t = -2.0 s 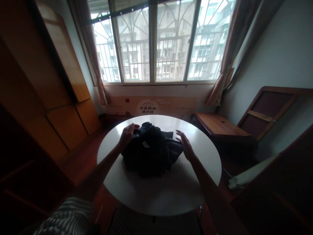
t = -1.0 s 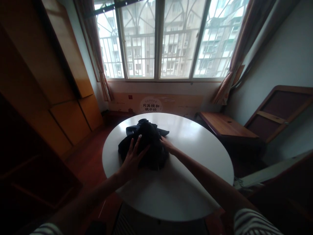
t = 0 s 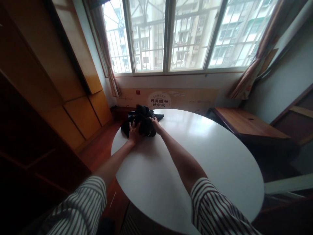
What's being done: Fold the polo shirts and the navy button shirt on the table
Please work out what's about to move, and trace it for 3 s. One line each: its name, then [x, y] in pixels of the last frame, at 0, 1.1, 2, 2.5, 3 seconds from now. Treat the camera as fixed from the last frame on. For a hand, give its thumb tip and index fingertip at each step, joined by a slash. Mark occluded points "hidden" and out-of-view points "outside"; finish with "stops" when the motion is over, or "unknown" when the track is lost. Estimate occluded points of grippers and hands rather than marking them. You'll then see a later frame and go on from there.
left hand: [144, 133]/[141, 121] [170, 152]/[173, 146] [172, 165]/[172, 146] stops

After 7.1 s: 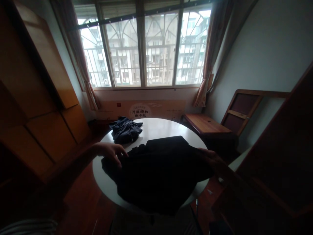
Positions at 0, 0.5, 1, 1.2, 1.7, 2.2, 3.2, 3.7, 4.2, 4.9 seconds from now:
black polo shirt with white-striped cuffs: [157, 173] [159, 159] [155, 145] [154, 145] [157, 148] [157, 158] [166, 155] [168, 162] [156, 133] [155, 147]
left hand: [123, 169]/[129, 161] [126, 128]/[130, 126] [148, 142]/[145, 143] [149, 147]/[142, 152] [162, 161]/[157, 164] [152, 141]/[150, 137] [152, 155]/[149, 158] [128, 144]/[129, 151] [136, 93]/[135, 98] [146, 152]/[141, 158]
right hand: [194, 154]/[190, 155] [203, 133]/[197, 134] [175, 153]/[173, 148] [171, 166]/[169, 157] [168, 147]/[165, 147] [158, 156]/[158, 154] [190, 128]/[181, 122] [212, 131]/[204, 125] [182, 106]/[181, 107] [153, 178]/[157, 173]

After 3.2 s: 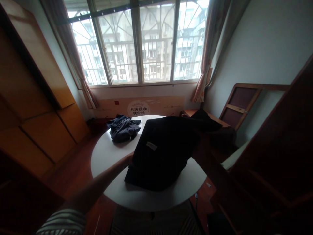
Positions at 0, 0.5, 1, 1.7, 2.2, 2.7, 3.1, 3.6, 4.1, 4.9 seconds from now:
black polo shirt with white-striped cuffs: [164, 151] [165, 159] [154, 130] [153, 144] [153, 144] [154, 145] [151, 144] [152, 146] [151, 154] [158, 159]
left hand: [150, 152]/[148, 155] [125, 142]/[126, 149] [132, 89]/[131, 95] [145, 149]/[140, 155] [152, 149]/[147, 151] [152, 152]/[149, 151] [133, 142]/[133, 139] [139, 163]/[140, 155] [108, 158]/[110, 154] [151, 172]/[148, 174]
right hand: [187, 124]/[178, 118] [210, 126]/[202, 120] [180, 101]/[179, 102] [151, 174]/[156, 170] [157, 164]/[155, 165] [159, 179]/[159, 182] [176, 163]/[174, 167] [161, 181]/[155, 176] [195, 185]/[192, 183] [183, 172]/[186, 172]

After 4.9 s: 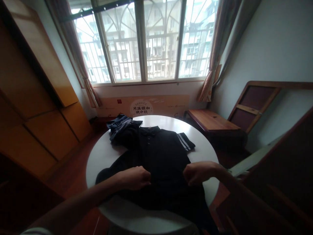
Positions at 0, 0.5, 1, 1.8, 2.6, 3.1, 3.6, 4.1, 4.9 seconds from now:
black polo shirt with white-striped cuffs: [159, 166] [155, 169] [155, 172] [154, 164] [157, 167] [157, 171] [160, 174] [161, 171] [162, 165]
left hand: [150, 182]/[147, 184] [147, 136]/[145, 128] [145, 135]/[145, 131] [150, 144]/[154, 140] [110, 210]/[110, 215] [157, 153]/[158, 147] [158, 156]/[158, 148] [156, 138]/[155, 134] [156, 131]/[154, 128]
right hand: [188, 184]/[191, 185] [160, 134]/[161, 127] [164, 137]/[166, 134] [163, 147]/[161, 142] [218, 211]/[217, 213] [177, 129]/[177, 130] [186, 127]/[188, 124] [158, 140]/[161, 135] [156, 138]/[158, 134]

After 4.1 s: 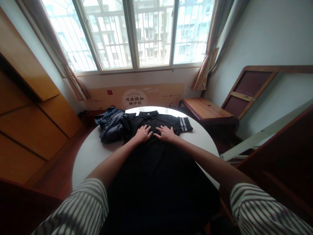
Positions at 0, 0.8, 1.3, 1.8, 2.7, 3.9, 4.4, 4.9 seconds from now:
black polo shirt with white-striped cuffs: [159, 166] [160, 160] [156, 158] [155, 164] [155, 163] [154, 166] [156, 168] [155, 165]
left hand: [152, 132]/[151, 127] [151, 124]/[149, 120] [128, 120]/[118, 119] [112, 112]/[109, 111] [106, 230]/[115, 227] outside [152, 151]/[152, 147] [154, 154]/[154, 146]
right hand: [154, 134]/[157, 128] [151, 133]/[154, 128] [134, 225]/[130, 196] outside/[136, 226] [229, 188]/[209, 179] [237, 188]/[226, 178] [187, 120]/[188, 121] [180, 113]/[181, 112]

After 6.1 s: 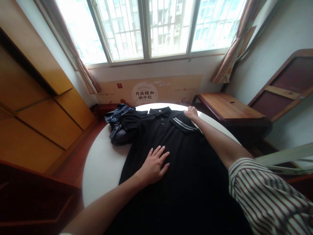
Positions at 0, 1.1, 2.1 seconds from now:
left hand: [170, 165]/[170, 153] [125, 114]/[124, 112] [129, 111]/[131, 109]
right hand: [183, 111]/[186, 109] outside outside

